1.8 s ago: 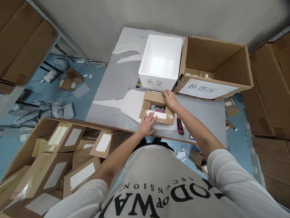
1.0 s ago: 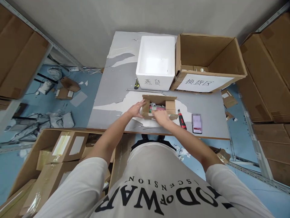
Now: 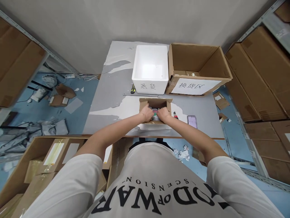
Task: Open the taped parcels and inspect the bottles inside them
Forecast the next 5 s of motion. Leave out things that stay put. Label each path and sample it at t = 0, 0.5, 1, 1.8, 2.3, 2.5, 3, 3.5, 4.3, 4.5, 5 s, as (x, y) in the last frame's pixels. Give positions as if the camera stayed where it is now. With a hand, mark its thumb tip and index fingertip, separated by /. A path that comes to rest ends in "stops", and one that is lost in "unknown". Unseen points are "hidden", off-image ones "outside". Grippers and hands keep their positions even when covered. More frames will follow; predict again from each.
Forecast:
small brown cardboard parcel: (155, 111) (156, 115) (155, 114) (156, 116) (155, 114) (151, 110) (139, 101) stops
green and white product box: (155, 113) (155, 113) (155, 113) (157, 114) (149, 115) (149, 107) (172, 87) (167, 115) (166, 114) stops
left hand: (151, 120)/(149, 117) (146, 127)/(140, 107) (147, 126)/(141, 108) (147, 126)/(145, 123) (146, 123)/(144, 121) (144, 121)/(142, 119) (135, 112)/(134, 112) (134, 112)/(134, 107) (162, 118)/(166, 111) (160, 114)/(163, 113) (164, 118)/(163, 116)
right hand: (160, 115)/(159, 115) (167, 120)/(171, 107) (161, 116)/(159, 109) (149, 120)/(144, 117) (149, 117)/(146, 113) (150, 111)/(149, 106) (174, 92)/(182, 88) (166, 116)/(170, 114) (166, 121)/(165, 110) (168, 117)/(167, 114) (168, 121)/(167, 120)

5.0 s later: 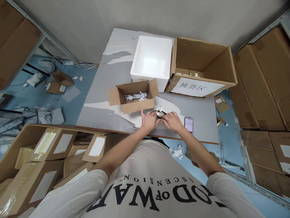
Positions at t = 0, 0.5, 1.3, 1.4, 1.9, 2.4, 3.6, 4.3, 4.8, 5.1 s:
cream bottle with steel lid: hidden (159, 113) (156, 113) (158, 112) (172, 98) (164, 109) (166, 117) (162, 115) (162, 112) (163, 115)
left hand: (160, 119)/(159, 116) (160, 119)/(157, 113) (162, 120)/(155, 109) (162, 120)/(155, 110) (162, 127)/(152, 111) (163, 129)/(157, 109) (162, 137)/(156, 118) (150, 126)/(158, 119) (156, 131)/(150, 120) (146, 123)/(153, 121)
right hand: (163, 122)/(162, 121) (165, 113)/(163, 108) (160, 117)/(158, 109) (161, 115)/(159, 108) (179, 91)/(184, 78) (176, 89)/(174, 89) (175, 106)/(176, 95) (173, 106)/(172, 93) (170, 103)/(172, 93) (180, 107)/(173, 92)

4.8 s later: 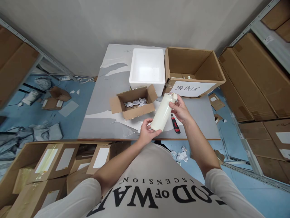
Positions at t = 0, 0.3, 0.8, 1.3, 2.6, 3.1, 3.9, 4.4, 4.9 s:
cream bottle with steel lid: (164, 113) (165, 115) (159, 112) (179, 101) (167, 111) (165, 116) (161, 119) (160, 118) hidden
left hand: (161, 131)/(153, 122) (150, 125)/(156, 122) (147, 121)/(159, 124) (160, 126)/(158, 117) (164, 124)/(158, 111) (162, 126)/(159, 111) (163, 127)/(160, 111) (159, 125)/(158, 113) (159, 125)/(160, 118)
right hand: (170, 103)/(171, 95) (180, 105)/(172, 94) (167, 101)/(166, 94) (185, 105)/(196, 92) (169, 117)/(170, 105) (165, 122)/(165, 113) (163, 125)/(160, 118) (162, 119)/(159, 113) (164, 120)/(163, 115)

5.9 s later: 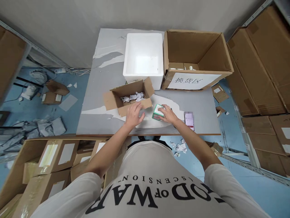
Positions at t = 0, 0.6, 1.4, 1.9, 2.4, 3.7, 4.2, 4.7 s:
small brown cardboard parcel: (130, 99) (130, 98) (131, 100) (131, 102) (131, 99) (142, 116) (155, 114) (153, 111)
green and white product box: (159, 112) (157, 114) (214, 58) (200, 71) hidden (204, 69) stops
left hand: (144, 114)/(145, 106) (136, 113)/(136, 107) (139, 115)/(136, 109) (139, 116)/(136, 110) (138, 116)/(135, 107) (132, 128)/(125, 116) (138, 118)/(136, 108) (141, 112)/(137, 104)
right hand: (158, 117)/(157, 111) (155, 118)/(155, 113) (215, 55)/(226, 47) (195, 69)/(208, 67) unknown

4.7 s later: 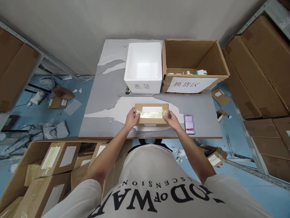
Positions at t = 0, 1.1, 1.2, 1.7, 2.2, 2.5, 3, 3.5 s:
red and black utility knife: hidden hidden (153, 108) (146, 114) (157, 115) (174, 115) (188, 117) (176, 119)
left hand: (140, 115)/(137, 107) (148, 127)/(148, 120) (148, 127)/(148, 119) (148, 126)/(148, 119) (148, 126)/(148, 119) (148, 126)/(148, 119) (148, 126)/(147, 118) (144, 127)/(145, 120)

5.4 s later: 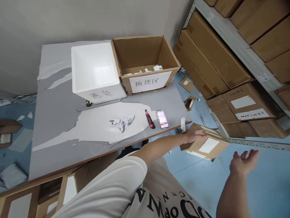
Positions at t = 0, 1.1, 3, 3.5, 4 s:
left hand: (208, 138)/(205, 130) (122, 130)/(124, 125) (142, 133)/(142, 126) (131, 139)/(131, 132) (60, 190)/(53, 187)
right hand: (235, 150)/(258, 150) (126, 128)/(121, 124) unknown

